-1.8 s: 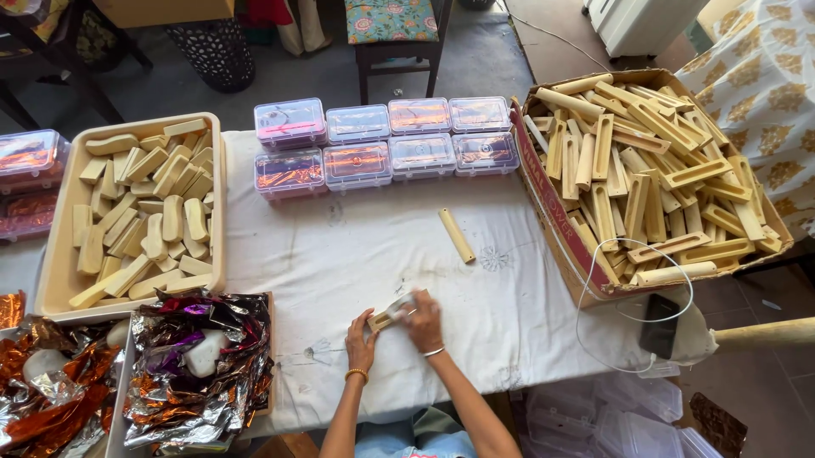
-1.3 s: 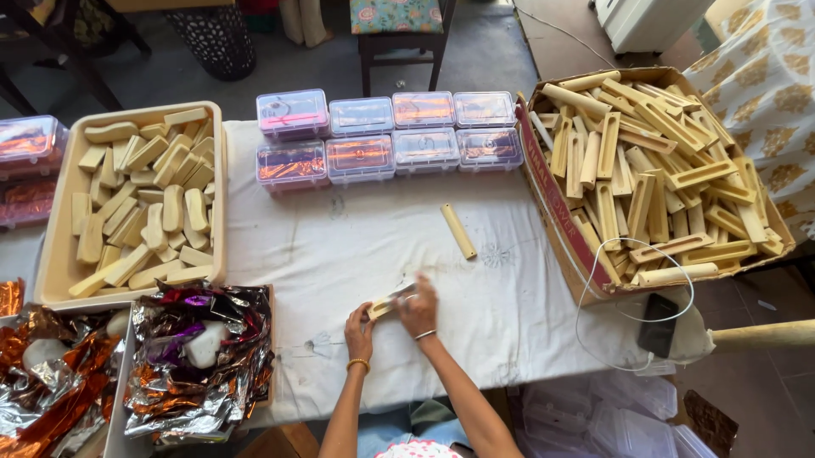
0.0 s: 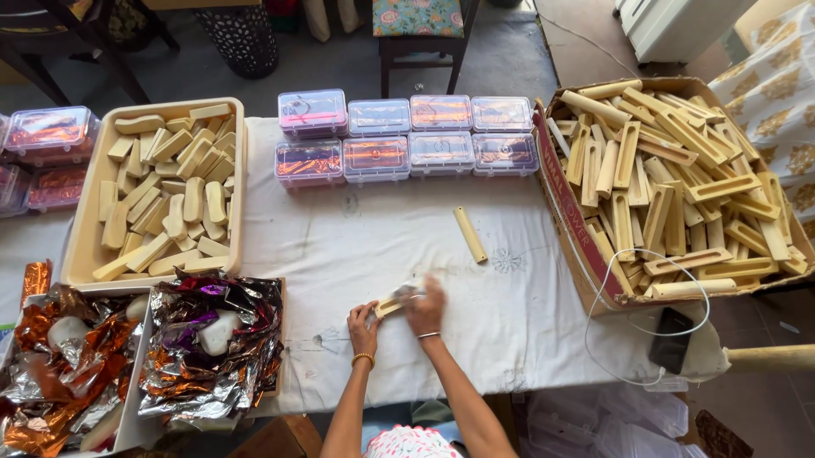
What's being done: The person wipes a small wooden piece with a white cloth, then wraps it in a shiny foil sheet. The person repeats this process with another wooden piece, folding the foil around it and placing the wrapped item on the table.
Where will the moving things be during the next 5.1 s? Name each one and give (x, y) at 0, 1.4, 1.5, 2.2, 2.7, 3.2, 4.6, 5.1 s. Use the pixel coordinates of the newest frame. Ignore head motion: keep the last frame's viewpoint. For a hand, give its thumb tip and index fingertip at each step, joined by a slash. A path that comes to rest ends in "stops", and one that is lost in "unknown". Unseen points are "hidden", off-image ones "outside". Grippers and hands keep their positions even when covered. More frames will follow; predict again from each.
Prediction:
slotted wooden piece: (397, 303) (404, 301) (403, 301) (407, 300) (411, 299) (407, 301) (412, 300) (413, 299)
white cloth: (407, 294) (387, 306) (409, 287) (392, 296) (379, 302) (412, 287) (423, 279) (385, 304)
right hand: (412, 289)/(418, 284) (390, 303)/(395, 297) (400, 301)/(403, 291) (394, 316)/(396, 289) (381, 317)/(383, 294) (418, 291)/(411, 285) (433, 285)/(428, 281) (393, 299)/(390, 298)

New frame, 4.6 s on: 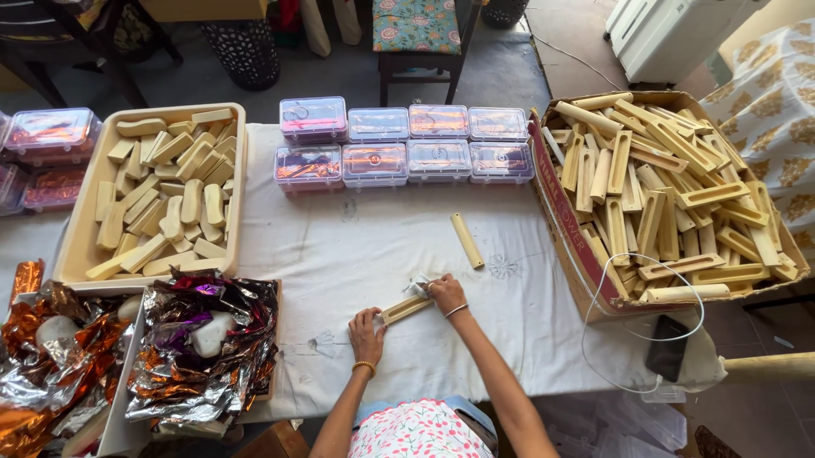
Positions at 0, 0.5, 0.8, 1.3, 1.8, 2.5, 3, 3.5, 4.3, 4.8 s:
white cloth: (419, 286) (381, 311) (425, 287) (378, 309) (421, 305) (431, 283) (404, 285) (397, 296) (425, 280) (419, 283)
left hand: (385, 327)/(379, 311) (382, 327)/(373, 310) (387, 329)/(381, 314) (374, 317)/(367, 306) (390, 328)/(389, 326) (403, 313)/(402, 304) (400, 318)/(398, 303) (405, 322)/(404, 312) (412, 341)/(412, 320) (401, 335)/(402, 319)
right hand: (429, 293)/(423, 288) (388, 306)/(385, 305) (431, 298)/(428, 294) (381, 316)/(379, 303) (426, 308)/(422, 299) (453, 272)/(441, 290) (417, 278)/(409, 283) (410, 285)/(403, 291) (433, 281)/(428, 280) (430, 284)/(422, 282)

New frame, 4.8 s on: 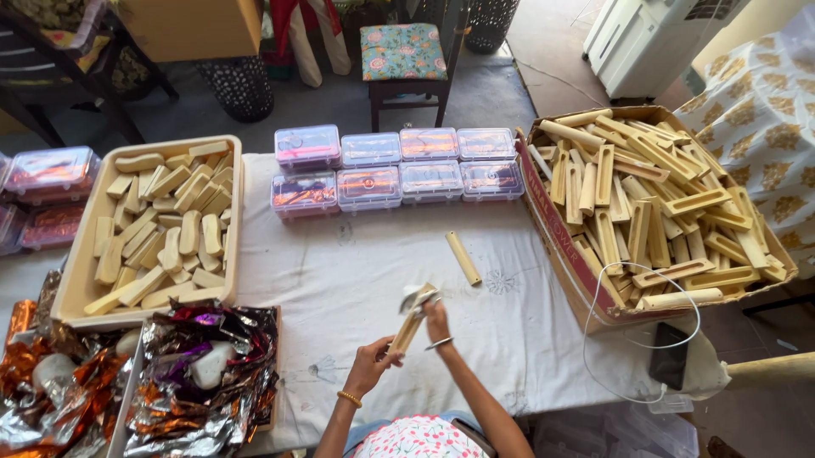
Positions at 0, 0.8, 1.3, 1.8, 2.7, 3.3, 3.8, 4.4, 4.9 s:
slotted wooden piece: (410, 326) (374, 324) (386, 321) (374, 309) (406, 328) (405, 334) (350, 326) stops
slotted wooden piece: (463, 258) (463, 258) (463, 258) (463, 258) (463, 258) (463, 258) (463, 259) (412, 328) (411, 334)
white cloth: (416, 299) (387, 343) (400, 339) (412, 302) (430, 298) (421, 327) (466, 264) (429, 333) (410, 330)
left hand: (400, 352)/(401, 336) (372, 297)/(356, 276) (391, 304)/(389, 297) (346, 290)/(337, 283) (391, 331)/(396, 336) (395, 352)/(389, 335) (342, 332)/(332, 330) (398, 340)/(379, 319) (392, 346)/(386, 326)
right hand: (427, 299)/(420, 298) (389, 348)/(393, 339) (399, 341)/(396, 324) (417, 321)/(411, 315) (435, 302)/(436, 289) (427, 306)/(423, 321) (463, 278)/(471, 261) (444, 331)/(433, 323) (421, 333)/(411, 328)

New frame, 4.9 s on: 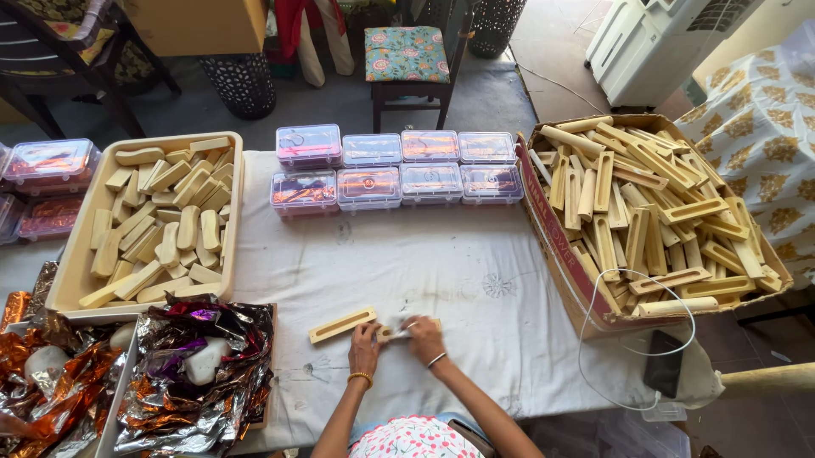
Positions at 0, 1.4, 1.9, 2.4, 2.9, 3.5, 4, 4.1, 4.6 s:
slotted wooden piece: (402, 333) (404, 313) (405, 313) (409, 313) (409, 316) (413, 326) (401, 326) (400, 324) (394, 322)
white cloth: (401, 329) (423, 299) (430, 297) (427, 313) (428, 316) (400, 329) (393, 327) (389, 327) (417, 323)
left hand: (383, 345)/(378, 325) (393, 328)/(388, 313) (386, 327)/(389, 324) (388, 322)/(392, 323) (387, 329)/(390, 326) (384, 331)/(385, 327) (376, 329)/(377, 325) stops
right hand: (412, 333)/(402, 328) (418, 323)/(421, 312) (431, 307)/(427, 297) (415, 308)/(418, 308) (428, 306)/(428, 313) (377, 340)/(388, 341) (374, 341)/(384, 332) (375, 333)/(382, 333) (405, 315)/(412, 316)

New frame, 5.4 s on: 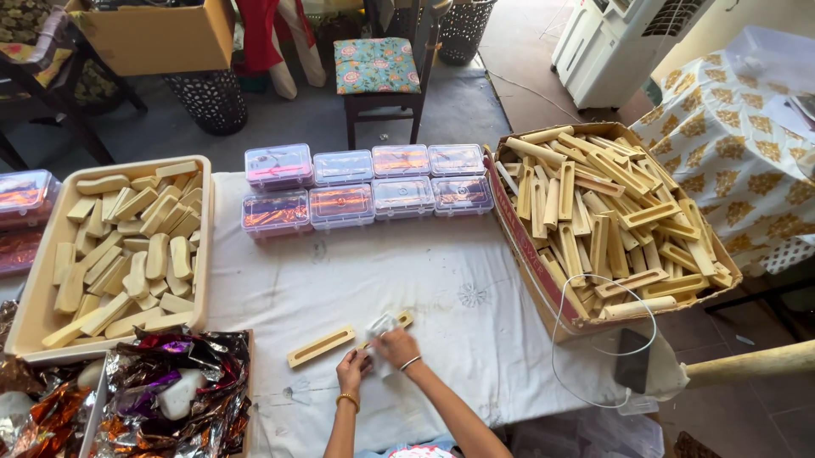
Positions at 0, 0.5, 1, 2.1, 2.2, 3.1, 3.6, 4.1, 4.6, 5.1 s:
slotted wooden piece: (386, 333) (381, 339) (386, 336) (395, 327) (385, 327) (389, 323) (392, 317) (394, 320) stops
white cloth: (383, 340) (393, 332) (399, 332) (375, 314) (370, 314) (395, 316) (384, 310) (399, 315) (402, 330) (386, 318)
left hand: (363, 345)/(365, 342) (362, 346)/(367, 345) (370, 344)/(374, 343) (372, 325)/(372, 322) (370, 326)/(370, 322) (380, 329)/(388, 314) (381, 325)/(388, 311) (385, 326)/(390, 309) (388, 324)/(391, 306) (398, 323)/(367, 302)
right hand: (367, 349)/(375, 345) (385, 334)/(391, 322) (384, 336)/(396, 337) (381, 327)/(380, 312) (382, 329)/(378, 310) (395, 326)/(393, 313) (391, 319)/(391, 306) (397, 327)/(396, 320) (402, 336)/(405, 334) (400, 319)/(390, 298)

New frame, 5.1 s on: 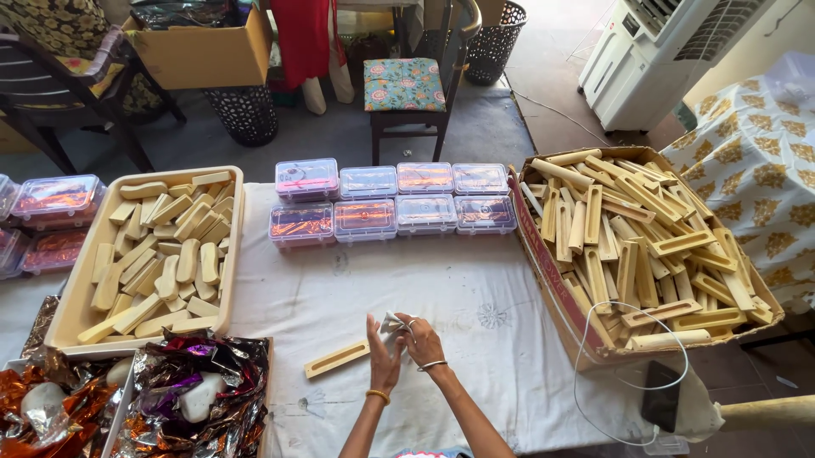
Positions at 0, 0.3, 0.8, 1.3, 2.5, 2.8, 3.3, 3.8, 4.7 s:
slotted wooden piece: (397, 336) (405, 335) (419, 357) (419, 364) (412, 353) (393, 358) (376, 350) (391, 341) (399, 342)
white cloth: (392, 329) (405, 316) (428, 341) (430, 347) (432, 348) (399, 345) (398, 343) (393, 337) (408, 346)
left hand: (403, 336)/(374, 313) (410, 344)/(406, 349) (426, 367)/(413, 381) (424, 372)/(412, 392) (409, 358)/(397, 352) (388, 358)/(388, 353) (376, 355)/(364, 338) (387, 344)/(386, 325) (390, 343)/(389, 331)
right hand: (407, 332)/(397, 310) (415, 311)/(416, 293) (433, 322)/(432, 323) (432, 321)/(432, 331) (434, 324)/(437, 332) (396, 343)/(401, 348) (398, 355)/(383, 343) (398, 343)/(394, 330) (408, 347)/(404, 337)

